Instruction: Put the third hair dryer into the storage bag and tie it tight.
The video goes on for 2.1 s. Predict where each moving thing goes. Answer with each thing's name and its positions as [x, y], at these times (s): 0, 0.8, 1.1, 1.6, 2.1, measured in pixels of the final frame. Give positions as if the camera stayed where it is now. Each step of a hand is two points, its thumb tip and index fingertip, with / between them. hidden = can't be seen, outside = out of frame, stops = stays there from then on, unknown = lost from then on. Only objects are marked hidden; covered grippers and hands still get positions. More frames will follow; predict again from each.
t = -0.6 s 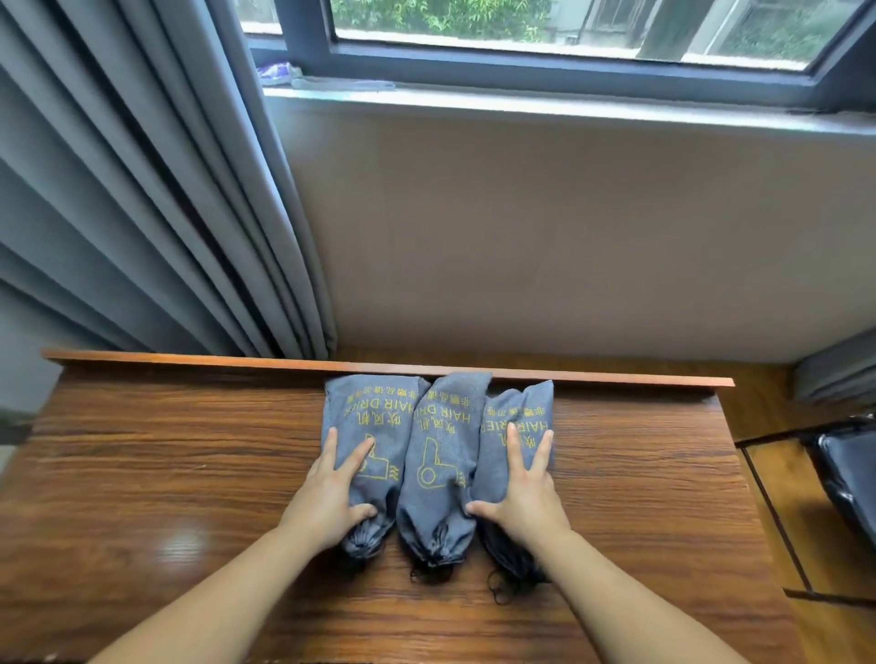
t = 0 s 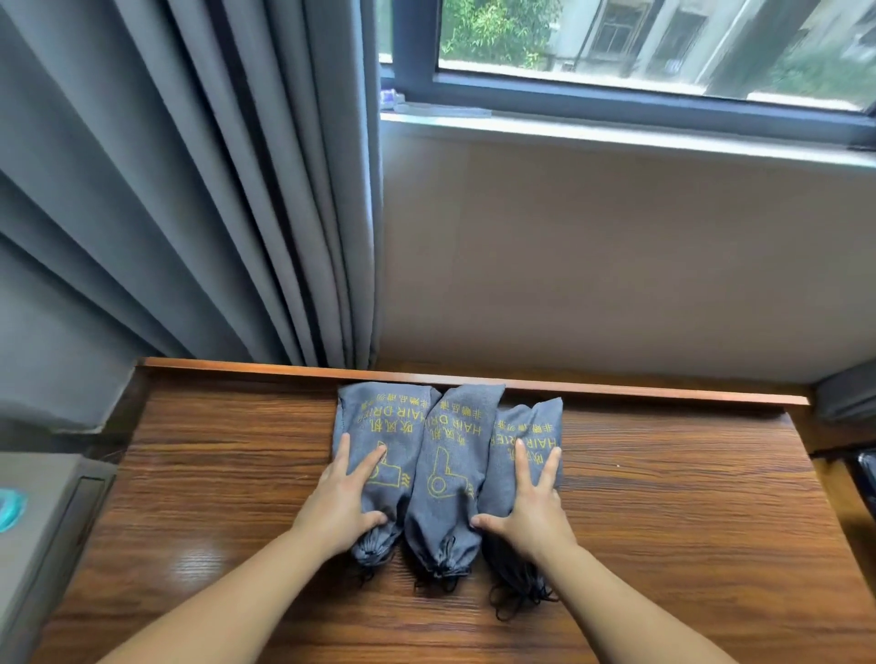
gray drawstring hair dryer bag: [382, 461] [187, 449] [174, 445] [168, 451] [168, 451]
gray drawstring hair dryer bag: [450, 479] [256, 465] [247, 462] [266, 447] [256, 453]
gray drawstring hair dryer bag: [521, 496] [331, 472] [333, 472] [344, 463] [335, 469]
left hand: [388, 516]/[384, 442] [185, 507]/[188, 430] [177, 508]/[185, 426] [264, 492]/[282, 438] [257, 501]/[270, 444]
right hand: [469, 520]/[521, 436] [277, 516]/[323, 425] [320, 501]/[341, 428] [326, 483]/[322, 423] [301, 491]/[321, 427]

